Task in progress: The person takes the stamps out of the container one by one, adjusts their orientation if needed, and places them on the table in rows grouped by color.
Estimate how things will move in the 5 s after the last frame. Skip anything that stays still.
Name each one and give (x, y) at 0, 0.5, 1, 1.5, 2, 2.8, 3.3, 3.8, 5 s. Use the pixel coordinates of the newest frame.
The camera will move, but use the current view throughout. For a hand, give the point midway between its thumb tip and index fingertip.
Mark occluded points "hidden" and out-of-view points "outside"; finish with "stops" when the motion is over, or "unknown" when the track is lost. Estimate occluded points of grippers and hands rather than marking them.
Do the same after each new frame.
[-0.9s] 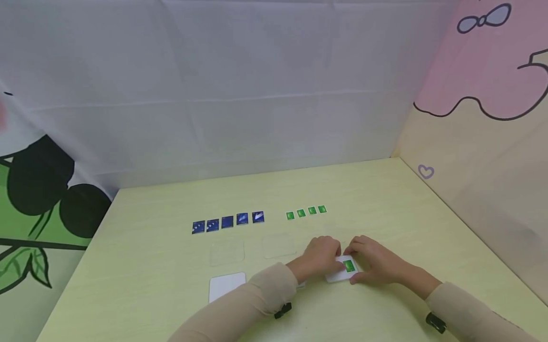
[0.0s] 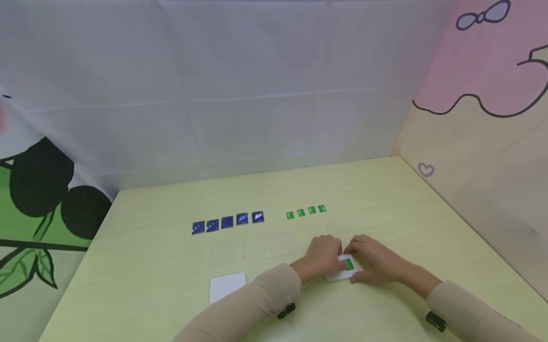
green postage stamp: (348, 265) (346, 264) (341, 261) (339, 259) (337, 257) (335, 255) (332, 253) (328, 252) (314, 244)
left hand: (335, 261) (334, 261) (331, 259) (328, 257) (327, 254) (325, 252) (322, 250) (318, 248) (306, 239)

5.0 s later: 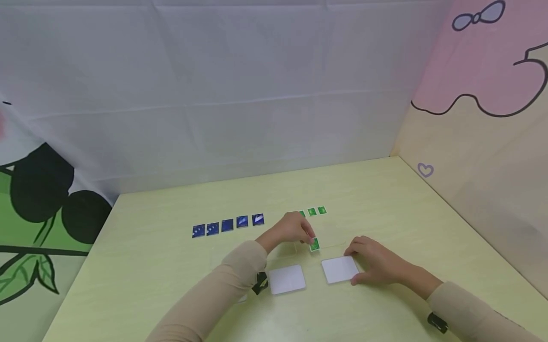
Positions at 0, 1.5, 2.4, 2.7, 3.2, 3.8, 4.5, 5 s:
green postage stamp: (314, 245) (299, 236) (294, 232) (291, 228) (287, 225) (283, 223) stops
left hand: (306, 240) (291, 231) (287, 227) (283, 223) (279, 220) (275, 219) (273, 216) (272, 216)

